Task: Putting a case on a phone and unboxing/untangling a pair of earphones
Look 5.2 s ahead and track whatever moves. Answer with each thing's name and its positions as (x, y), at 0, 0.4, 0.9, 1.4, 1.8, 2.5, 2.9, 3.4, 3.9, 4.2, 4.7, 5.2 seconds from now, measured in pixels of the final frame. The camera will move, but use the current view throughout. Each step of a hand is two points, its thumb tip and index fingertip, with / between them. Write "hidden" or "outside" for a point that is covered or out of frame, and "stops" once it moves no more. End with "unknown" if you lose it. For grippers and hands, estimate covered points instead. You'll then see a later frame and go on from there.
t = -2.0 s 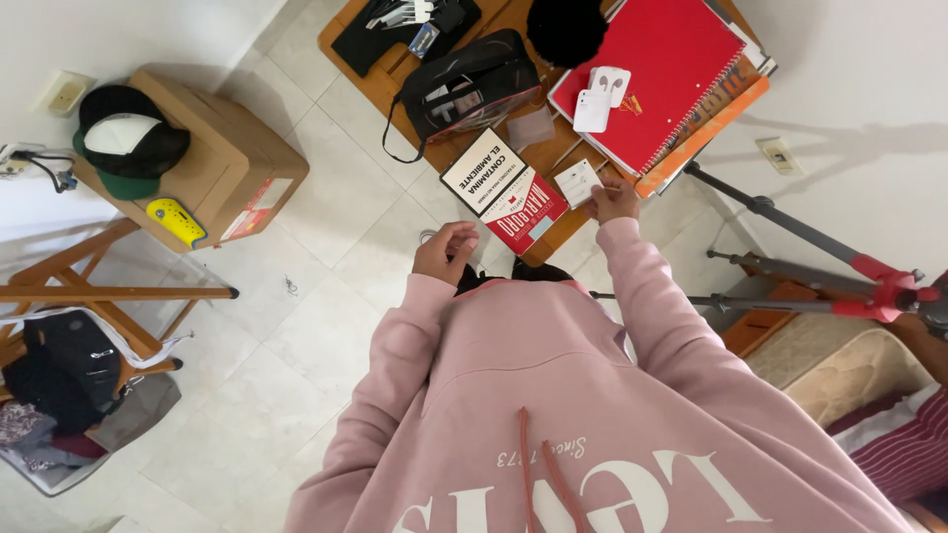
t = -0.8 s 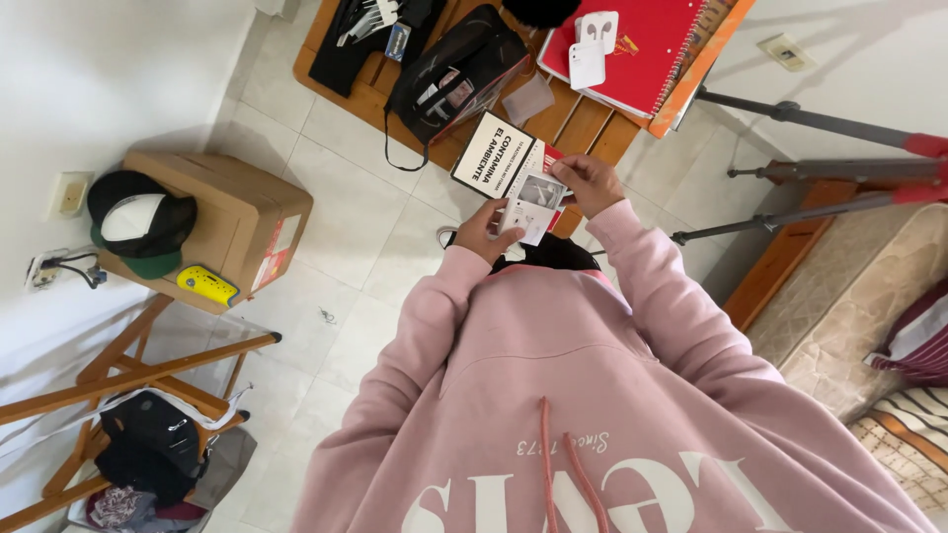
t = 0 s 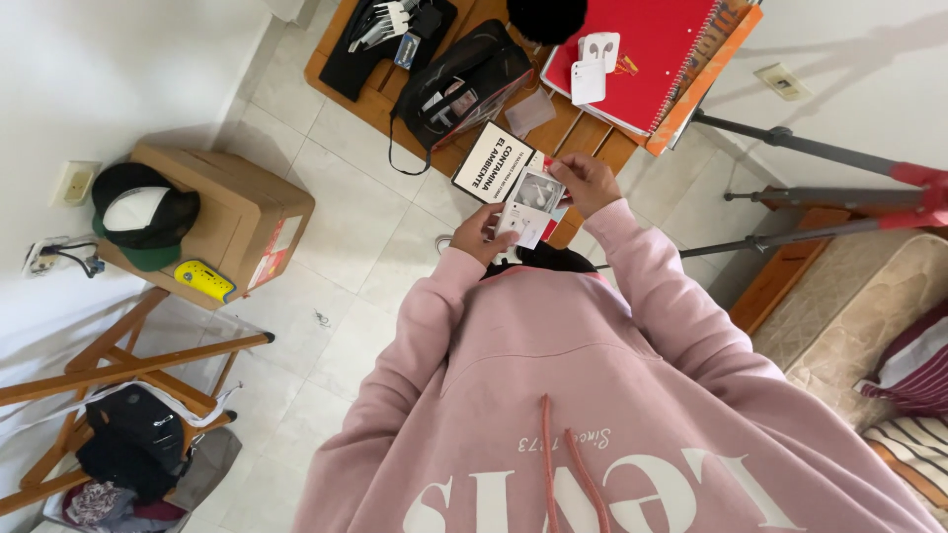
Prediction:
small white earphone box: (529, 209) (520, 217) (481, 69) (480, 80) hidden hidden hidden hidden hidden hidden hidden hidden
white cardboard earphone holder: (600, 50) (600, 50) (600, 50) (600, 50) (600, 50) (600, 50) (600, 50) (604, 48) (601, 64) (605, 63) (597, 122) (584, 135)
small white rounded card: (588, 81) (588, 81) (588, 81) (588, 81) (588, 81) (588, 81) (588, 81) (588, 81) (592, 103) (611, 119) (627, 123) (587, 128)
left hand: (514, 234)/(507, 207) (508, 221)/(497, 198) (491, 220)/(489, 207) (458, 243)/(460, 234) (450, 248)/(452, 239) (481, 223)/(483, 213) (540, 183)/(542, 173) (569, 112)/(563, 125) (577, 121)/(563, 123) (586, 136)/(579, 137) (597, 145)/(587, 145) (569, 150)/(556, 151)
right hand: (551, 167)/(551, 168) (534, 196)/(533, 190) (515, 56)/(505, 51) (506, 57)/(491, 60) (520, 50)/(508, 31) (638, 154)/(637, 151) (641, 95)/(643, 85) (613, 53)/(608, 36) (613, 72)/(605, 58) (629, 75)/(625, 62) (616, 131)/(614, 117) (615, 148)/(620, 144)

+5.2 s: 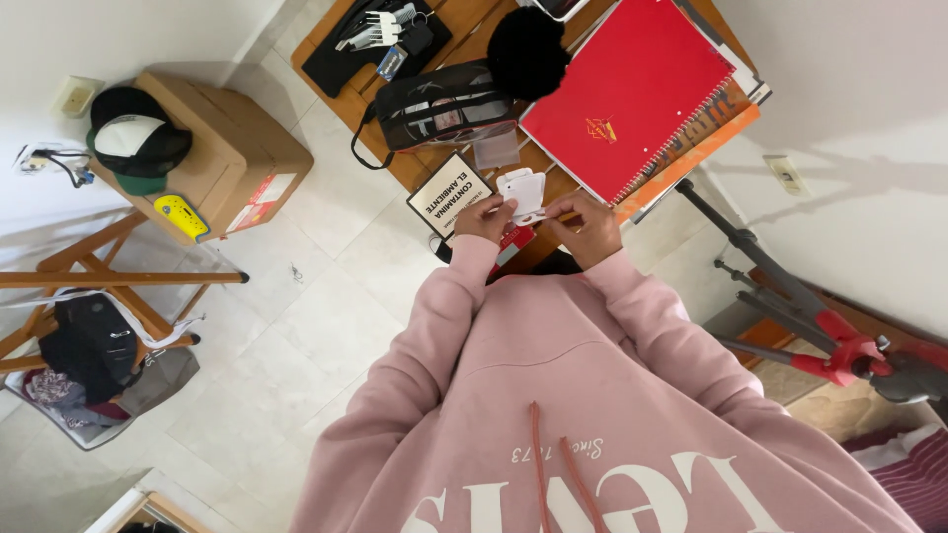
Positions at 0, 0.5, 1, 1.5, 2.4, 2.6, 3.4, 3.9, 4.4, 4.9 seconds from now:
white cardboard earphone holder: (523, 195) (509, 212) (471, 212) (481, 223) (474, 228) (475, 230) (399, 262) (301, 365) (202, 491) outside
small white rounded card: (523, 192) (504, 203) (464, 208) (475, 219) (463, 227) (463, 228) (371, 271) (259, 392) outside outside
small orange ties: (600, 130) (600, 130) (600, 130) (600, 130) (597, 116) (593, 117) (458, 214) (341, 298) (189, 466) outside
left hand: (514, 202)/(505, 198) (496, 211)/(493, 209) (462, 217)/(461, 216) (469, 223)/(467, 221) (466, 229)/(461, 224) (468, 229)/(464, 224) (395, 262)/(388, 258) (297, 366)/(290, 362) (197, 494)/(194, 488) outside
right hand: (544, 219)/(548, 218) (604, 140)/(613, 121) (605, 129)/(605, 115) (606, 110)/(608, 105) (598, 115)/(598, 109) (597, 117)/(596, 113) (596, 110)/(603, 107) (342, 290)/(350, 290) (191, 450)/(194, 448) outside

